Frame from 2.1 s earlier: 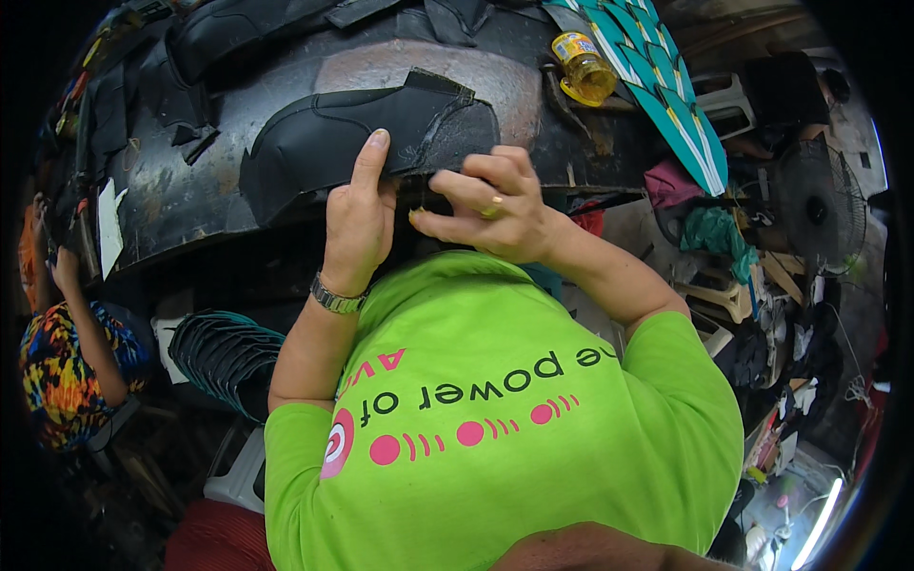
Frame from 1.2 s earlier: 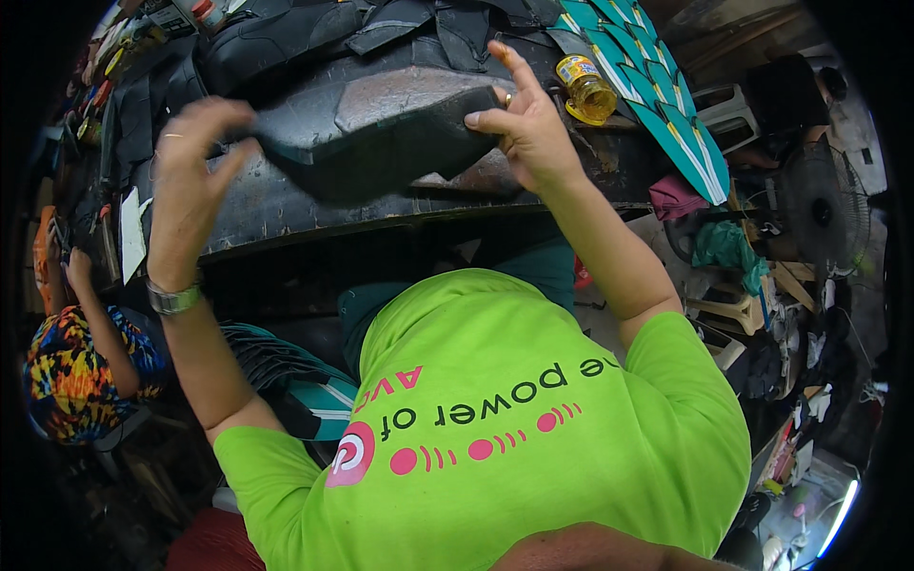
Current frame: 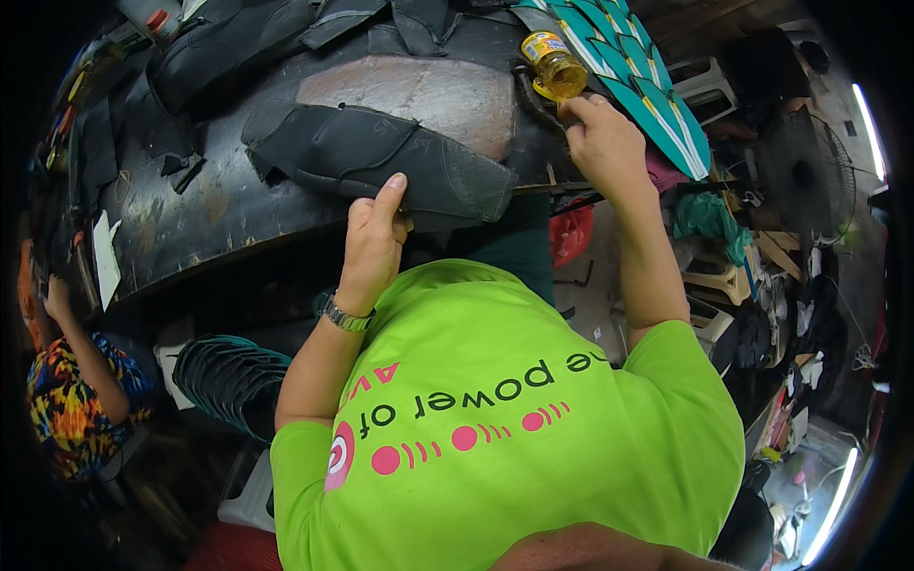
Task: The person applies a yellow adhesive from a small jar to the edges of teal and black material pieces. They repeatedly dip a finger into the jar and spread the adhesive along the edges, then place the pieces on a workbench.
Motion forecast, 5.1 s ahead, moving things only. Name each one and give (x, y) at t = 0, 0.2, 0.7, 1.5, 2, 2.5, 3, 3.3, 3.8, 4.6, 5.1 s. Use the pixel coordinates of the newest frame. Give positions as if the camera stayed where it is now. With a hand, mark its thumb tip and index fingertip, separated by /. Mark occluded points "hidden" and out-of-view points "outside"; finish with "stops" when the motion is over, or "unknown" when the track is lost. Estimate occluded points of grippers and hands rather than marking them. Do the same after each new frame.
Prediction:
black shoe upper: (374, 160) (371, 155) (366, 158) (367, 151) (329, 136) (351, 96) (335, 90) (356, 86) (349, 93) (339, 97) (327, 99)
left hand: (395, 178)/(401, 214) (401, 178)/(404, 214) (390, 178)/(404, 190) (385, 166)/(418, 165) (332, 151)/(365, 134) (384, 216)/(392, 196) (318, 118)/(314, 95) (323, 106)/(332, 82) (321, 118)/(334, 94) (305, 122)/(322, 95) (292, 114)/(311, 89)
right hand: (569, 127)/(556, 105) (506, 171)/(484, 143) (473, 173)/(447, 141) (484, 213)/(465, 216) (499, 188)/(539, 115) (434, 107)/(470, 39) (490, 123)/(490, 78) (561, 120)/(559, 84) (522, 114)/(502, 79) (454, 119)/(440, 50) (444, 141)/(400, 103)

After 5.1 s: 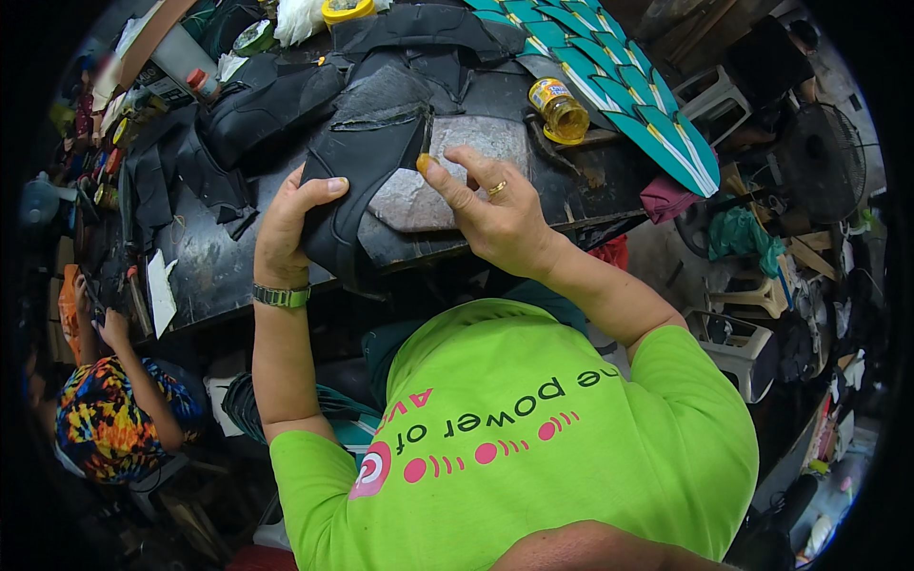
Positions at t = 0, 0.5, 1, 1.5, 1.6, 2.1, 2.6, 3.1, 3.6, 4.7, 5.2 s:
black shoe upper: (364, 164) (360, 139) (415, 48) (392, 77) stops
black shoe upper: (211, 183) (211, 183) (211, 183) (211, 183) (212, 177) (212, 174) (224, 172) (370, 214) (391, 226) (376, 235) (374, 227)
left hand: (336, 179)/(350, 155) (331, 119)/(343, 107) (307, 176)/(309, 161) (219, 132)/(174, 132) (221, 149)/(177, 161) (218, 188)/(190, 195) (222, 192)/(215, 189) (388, 221)/(403, 204) (398, 242)/(416, 216) (395, 231)/(423, 211) (375, 231)/(406, 207)
right hand: (468, 195)/(425, 167) (395, 219)/(411, 124) (408, 19)/outside (429, 134)/(418, 49) (464, 172)/(448, 96) (558, 168)/(566, 128) (561, 160)/(570, 127) (517, 185)/(490, 171) (480, 201)/(445, 186) (449, 219)/(464, 134) (467, 205)/(471, 160)

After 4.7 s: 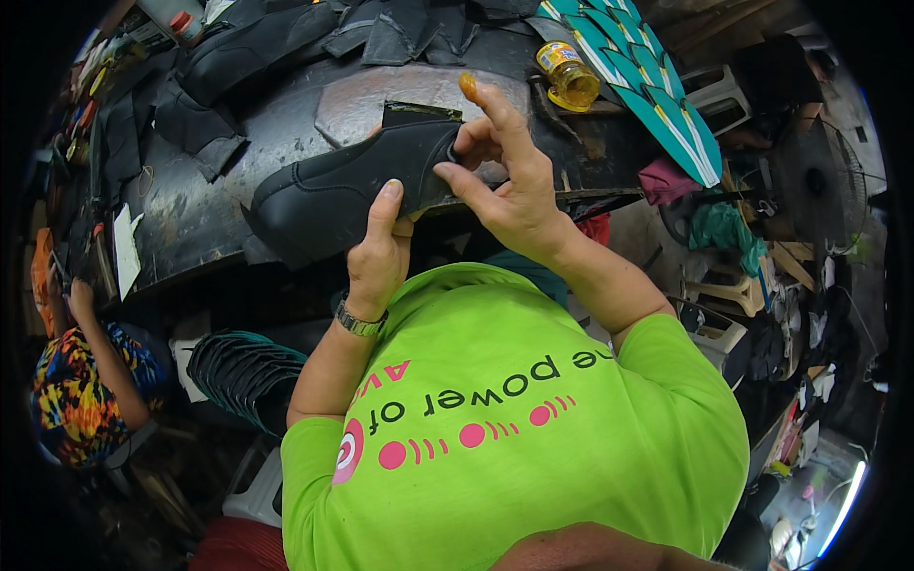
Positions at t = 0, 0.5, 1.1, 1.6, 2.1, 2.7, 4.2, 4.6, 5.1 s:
black shoe upper: (357, 186) (355, 178) (348, 184) (345, 182) (340, 184) (340, 178) (360, 188) (373, 193) (370, 182)
left hand: (379, 182)/(411, 163) (357, 181)/(394, 156) (359, 174)/(383, 154) (346, 175)/(386, 149) (347, 175)/(383, 154) (342, 168)/(373, 157) (389, 200)/(397, 217) (400, 213)/(419, 212) (396, 203)/(422, 200)
right hand: (442, 173)/(471, 80) (460, 160)/(467, 114) (459, 162)/(444, 109) (449, 171)/(436, 125) (440, 187)/(409, 160) (447, 222)/(419, 221) (490, 181)/(494, 121) (573, 131)/(572, 92) (501, 188)/(473, 164)

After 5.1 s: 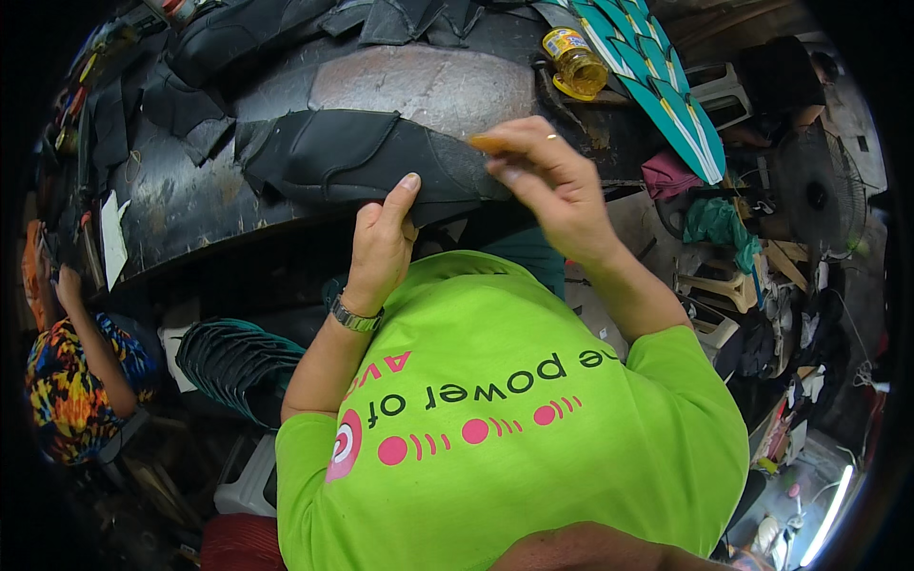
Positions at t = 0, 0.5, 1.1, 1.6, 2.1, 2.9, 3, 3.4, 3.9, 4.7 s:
black shoe upper: (371, 160) (356, 157) (354, 158) (355, 153) (350, 126) (398, 126) (394, 122) (379, 106) (380, 96) (365, 93)
left hand: (397, 181)/(424, 179) (397, 176)/(426, 170) (391, 175)/(426, 171) (374, 161)/(409, 155) (367, 127)/(405, 122) (387, 157)/(369, 138) (379, 153)/(371, 136) (370, 111)/(368, 78) (366, 99)/(366, 79) (347, 95)/(345, 73)
right hand: (511, 169)/(482, 142) (461, 165)/(426, 139) (480, 198)/(458, 204) (502, 178)/(454, 183) (488, 184)/(540, 112) (474, 146)/(493, 56) (517, 134)/(525, 70) (568, 114)/(574, 76) (552, 113)/(537, 67) (469, 142)/(450, 89)

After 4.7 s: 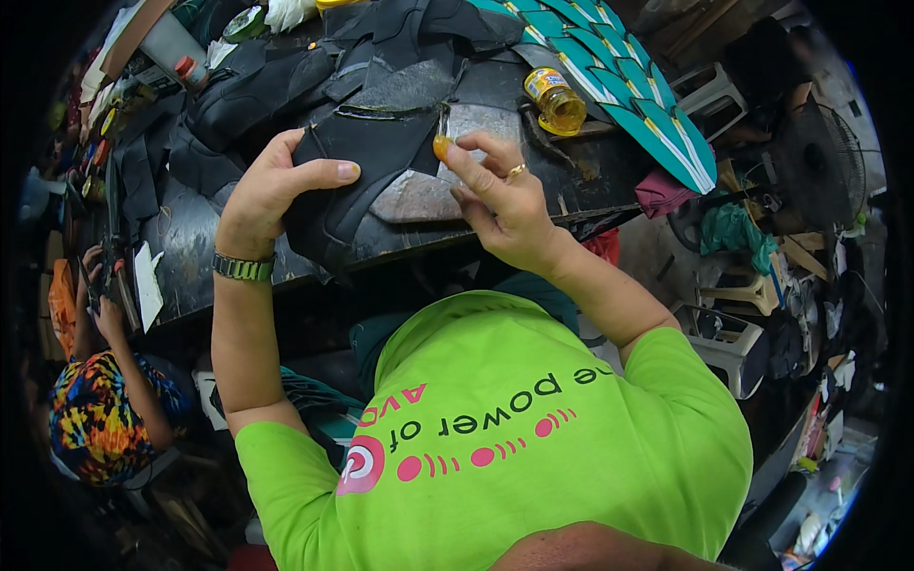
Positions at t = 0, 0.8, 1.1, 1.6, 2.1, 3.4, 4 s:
black shoe upper: (368, 160) (380, 100) (458, 9) (392, 4) (411, 10) (420, 15) (420, 15)
stack of black shoe uppers: (260, 93) (260, 93) (260, 93) (260, 93) (260, 93) (271, 110) (233, 143)
black shoe upper: (203, 164) (203, 164) (203, 164) (203, 164) (203, 164) (207, 181) (197, 207)
left hand: (351, 167)/(349, 144) (341, 67)/(345, 52) (324, 197)/(316, 179) (341, 206)/(336, 195) (343, 206)/(339, 197) (186, 172)/(189, 167) (183, 198)/(179, 191)
right hand: (464, 194)/(436, 152) (412, 137)/(451, 44) outside outside outside (233, 96)/(253, 35) (206, 128)/(218, 52)

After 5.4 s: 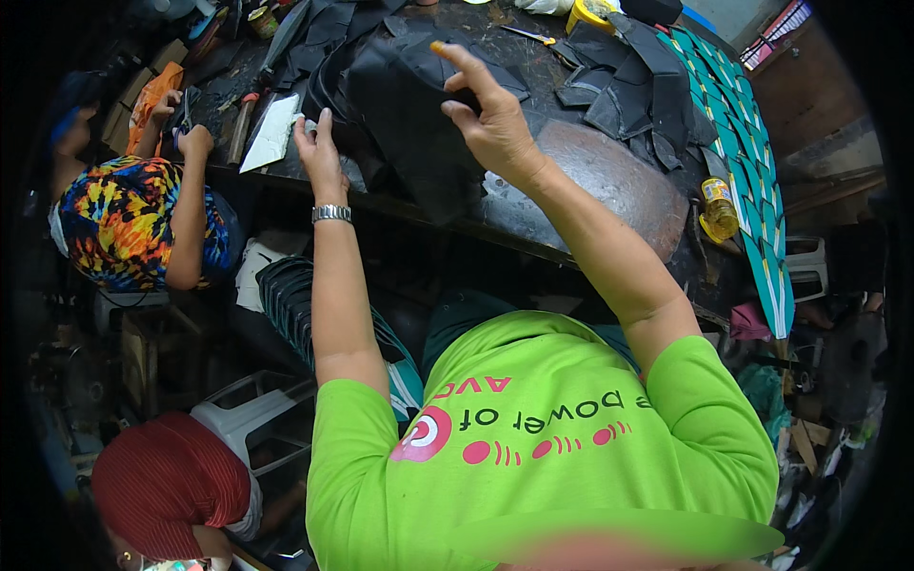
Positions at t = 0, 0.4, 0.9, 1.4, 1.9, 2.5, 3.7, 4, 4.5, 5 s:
stack of black shoe uppers: (374, 121) (409, 128) (435, 106) stops
black shoe upper: (417, 126) (523, 82) (629, 143) (532, 216) (519, 211) (540, 227) (548, 225) (568, 228) (596, 245) (587, 252)
left hand: (325, 111)/(306, 117) (354, 102)/(322, 80) (320, 98)/(309, 89) (572, 241)/(577, 221) (561, 226)/(572, 221) (570, 241)/(595, 247) (572, 233)/(596, 235) (608, 332)/(617, 314) (575, 247)/(572, 243) (577, 234)/(584, 237)
right hand: (449, 109)/(442, 50) (561, 102)/(604, 41) (669, 184)/(727, 128) (636, 247)/(683, 183) (699, 259)/(712, 226) (673, 258)/(661, 226) (658, 254)/(680, 199) (648, 237)/(676, 183) (646, 226)/(670, 168) (634, 231)/(631, 200)

